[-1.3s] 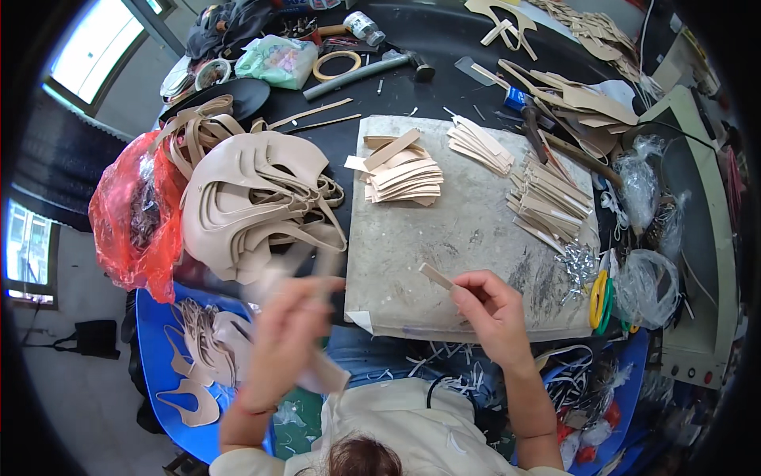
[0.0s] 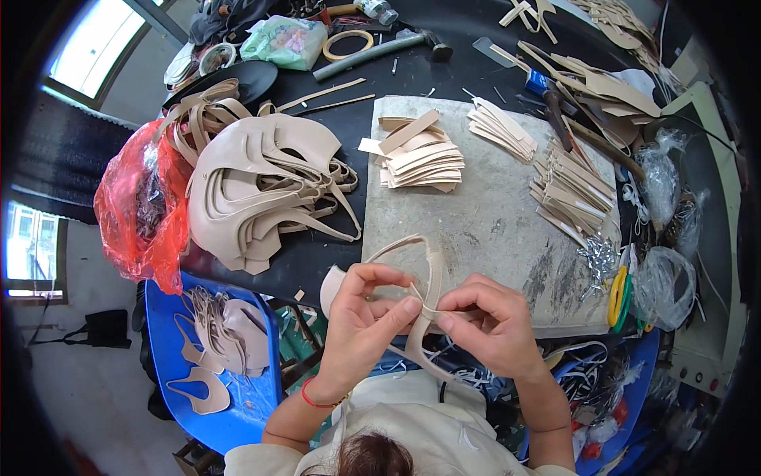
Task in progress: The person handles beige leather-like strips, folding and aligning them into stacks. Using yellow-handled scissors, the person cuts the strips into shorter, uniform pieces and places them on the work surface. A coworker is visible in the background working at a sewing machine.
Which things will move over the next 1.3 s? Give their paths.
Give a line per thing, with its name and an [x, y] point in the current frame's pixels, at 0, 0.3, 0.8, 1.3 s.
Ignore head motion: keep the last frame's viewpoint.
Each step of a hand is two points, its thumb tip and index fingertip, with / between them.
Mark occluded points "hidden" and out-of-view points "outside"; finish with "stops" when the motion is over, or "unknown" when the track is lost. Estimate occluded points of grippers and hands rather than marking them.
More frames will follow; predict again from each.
beige strappy shoe upper: [432, 286] [423, 294] [415, 291] [412, 297]
left hand: [411, 305]/[409, 268] [422, 327]/[425, 303] [418, 316]/[421, 299] [420, 319]/[414, 314]
right hand: [442, 318]/[439, 309] [438, 321]/[446, 308] [451, 312]/[450, 294] [444, 318]/[444, 300]

